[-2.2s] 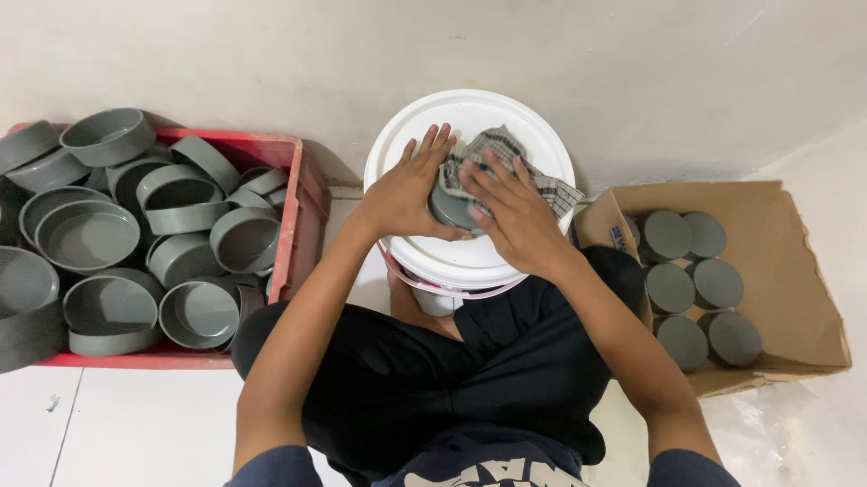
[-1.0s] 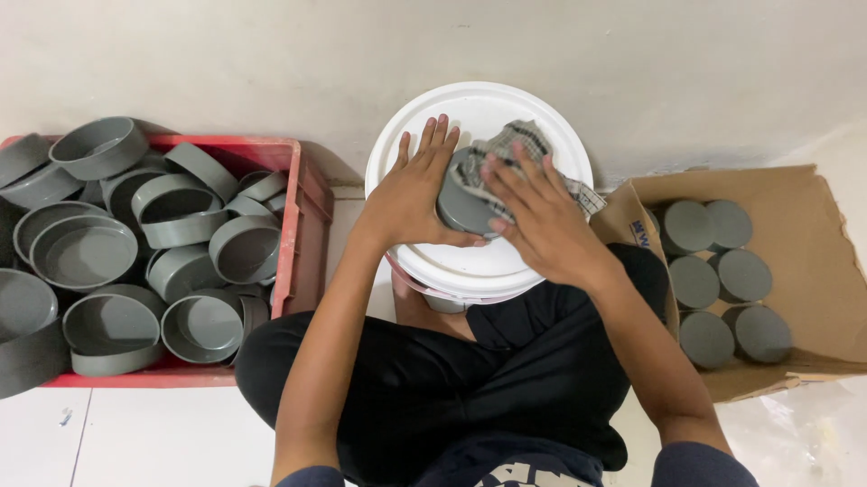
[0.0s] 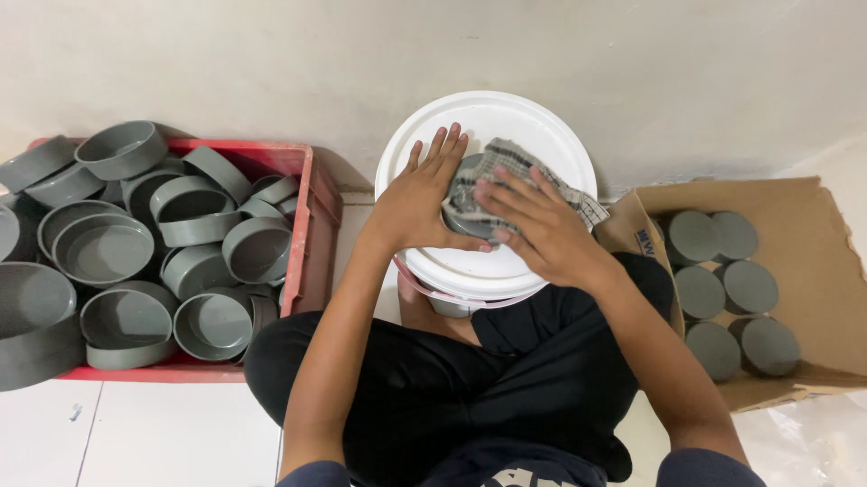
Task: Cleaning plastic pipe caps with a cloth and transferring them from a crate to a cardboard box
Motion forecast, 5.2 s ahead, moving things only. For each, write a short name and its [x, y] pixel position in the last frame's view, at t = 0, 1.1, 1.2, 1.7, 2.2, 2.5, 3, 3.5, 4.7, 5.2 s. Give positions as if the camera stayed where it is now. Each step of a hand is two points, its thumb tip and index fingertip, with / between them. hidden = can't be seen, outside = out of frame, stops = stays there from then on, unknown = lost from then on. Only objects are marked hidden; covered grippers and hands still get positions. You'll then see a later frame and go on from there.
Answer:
checkered cloth: [522, 189] [523, 209] [523, 209] [518, 200] [521, 180] [507, 202] [512, 205] [517, 184] [525, 182] [533, 180]
left hand: [487, 258]/[468, 140] [475, 248]/[466, 138] [476, 254]/[468, 137] [472, 255]/[462, 140] [485, 258]/[462, 138] [464, 248]/[461, 138] [473, 250]/[461, 138] [486, 258]/[461, 139] stops
right hand: [493, 233]/[473, 200] [468, 270]/[454, 225] [476, 268]/[460, 226] [460, 250]/[450, 207] [481, 207]/[475, 166] [464, 262]/[444, 220] [455, 272]/[447, 212] [485, 217]/[471, 185] [489, 206]/[478, 175] [492, 200]/[493, 163]

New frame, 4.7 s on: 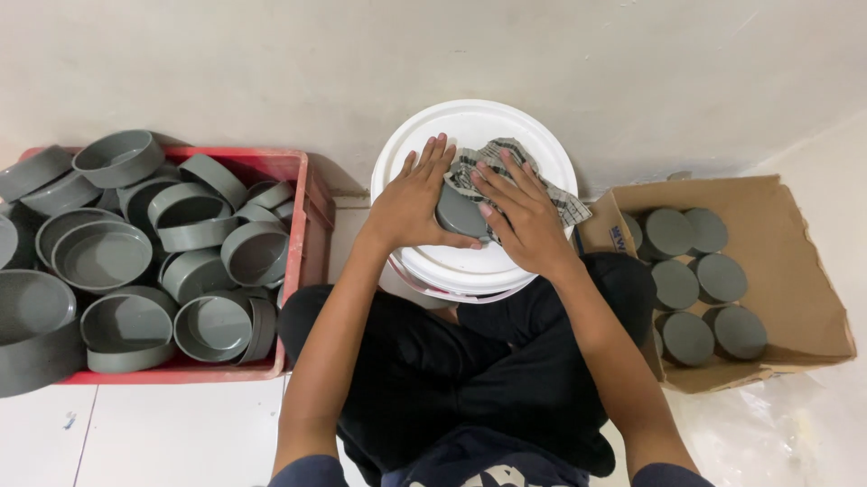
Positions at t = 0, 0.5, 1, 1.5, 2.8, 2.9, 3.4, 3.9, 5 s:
checkered cloth: [515, 184] [523, 181] [515, 183] [515, 195] [502, 197] [508, 189] [504, 190] [518, 169] [516, 171]
left hand: [480, 254]/[457, 150] [481, 254]/[459, 146] [480, 253]/[460, 141] [455, 232]/[451, 144] [465, 243]/[453, 144] [471, 249]/[455, 143] [462, 251]/[455, 142] [479, 249]/[456, 140] [481, 249]/[458, 139]
right hand: [483, 206]/[471, 178] [485, 200]/[485, 166] [485, 219]/[467, 195] [488, 250]/[460, 227] [462, 252]/[440, 218] [475, 239]/[455, 207] [457, 240]/[443, 202] [482, 195]/[473, 159] [493, 188]/[481, 159]

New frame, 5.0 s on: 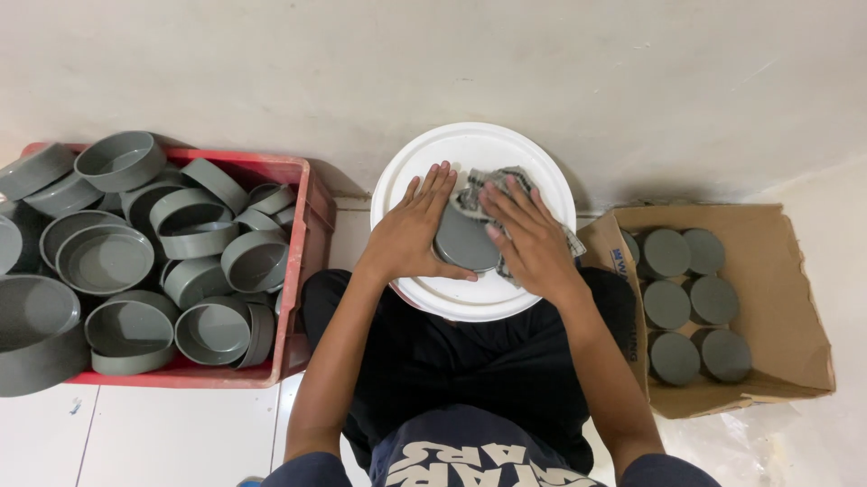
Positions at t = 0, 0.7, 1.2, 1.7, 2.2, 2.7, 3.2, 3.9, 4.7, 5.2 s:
checkered cloth: [512, 214] [511, 215] [503, 228] [498, 240] [511, 223] [521, 217] [504, 234] [507, 232] [532, 201] [535, 190]
left hand: [474, 288]/[457, 175] [475, 285]/[452, 174] [471, 284]/[452, 174] [450, 262]/[452, 173] [473, 282]/[454, 170] [476, 284]/[463, 172] [460, 278]/[460, 174] [463, 280]/[455, 172] [479, 286]/[457, 175] [476, 286]/[457, 176]
right hand: [488, 230]/[479, 199] [485, 232]/[475, 202] [472, 269]/[457, 239] [448, 297]/[434, 258] [472, 258]/[465, 217] [490, 241]/[486, 200] [464, 280]/[452, 241] [463, 278]/[455, 235] [503, 207]/[497, 174] [485, 245]/[487, 192]

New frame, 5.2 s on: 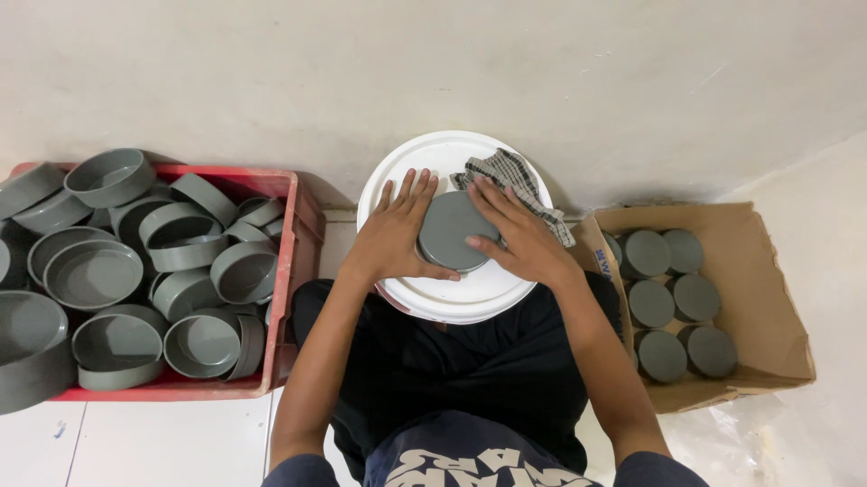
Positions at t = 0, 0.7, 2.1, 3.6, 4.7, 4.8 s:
checkered cloth: [513, 188] [513, 188] [513, 188] [487, 209] [481, 234] [484, 232]
left hand: [460, 283]/[438, 180] [441, 283]/[433, 186] [446, 230]/[419, 237] [453, 291]/[433, 177] [451, 277]/[428, 176] [453, 283]/[435, 180]
right hand: [467, 243]/[467, 193] [465, 278]/[470, 190] [493, 222]/[493, 215] [466, 216]/[464, 178] [451, 279]/[443, 245] [462, 272]/[451, 241]

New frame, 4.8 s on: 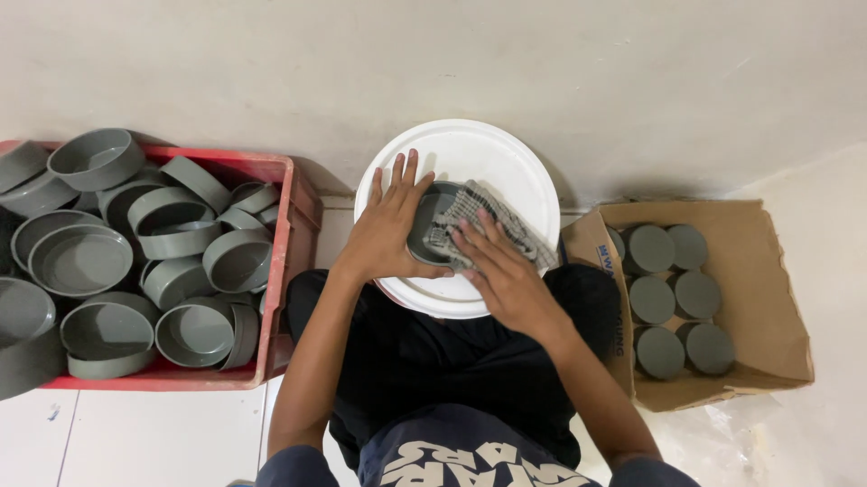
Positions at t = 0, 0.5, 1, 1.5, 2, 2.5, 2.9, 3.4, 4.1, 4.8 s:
checkered cloth: [486, 230] [482, 231] [497, 203] [489, 227] [486, 230] [495, 212] [490, 232] [494, 240] [533, 175] [531, 175]
left hand: [452, 280]/[436, 171] [433, 266]/[423, 161] [441, 267]/[428, 161] [452, 264]/[427, 164] [441, 258]/[420, 157] [441, 261]/[419, 154] [446, 258]/[425, 165] [446, 265]/[422, 160] [437, 272]/[434, 175] [429, 266]/[421, 167]
right hand: [462, 270]/[450, 237] [459, 273]/[447, 238] [474, 220]/[458, 191] [472, 246]/[457, 218] [463, 270]/[447, 240] [475, 233]/[458, 206] [472, 256]/[457, 228] [471, 266]/[452, 238] [493, 186]/[500, 151] [470, 260]/[462, 168]

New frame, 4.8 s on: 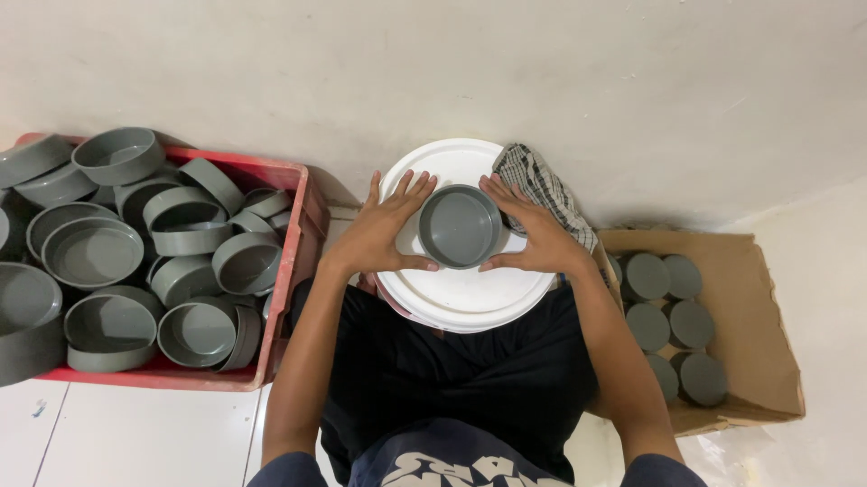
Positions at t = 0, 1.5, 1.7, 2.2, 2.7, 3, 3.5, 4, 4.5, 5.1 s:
checkered cloth: [539, 193] [539, 193] [539, 193] [545, 201] [492, 234] [507, 216] [503, 211] [510, 215] [499, 236] [501, 239]
left hand: [438, 275]/[437, 181] [434, 265]/[425, 206] [429, 276]/[425, 206] [468, 292]/[459, 190] [451, 278]/[454, 184] [464, 287]/[456, 185] [465, 287]/[455, 185] [461, 283]/[458, 179] [449, 276]/[457, 180] [454, 282]/[455, 179]
right hand: [478, 272]/[477, 184] [483, 264]/[491, 208] [484, 277]/[488, 218] [515, 192]/[511, 181] [453, 285]/[439, 251] [461, 240]/[461, 197] [469, 237]/[466, 198] [478, 248]/[473, 211] [466, 279]/[452, 249] [469, 282]/[455, 258]

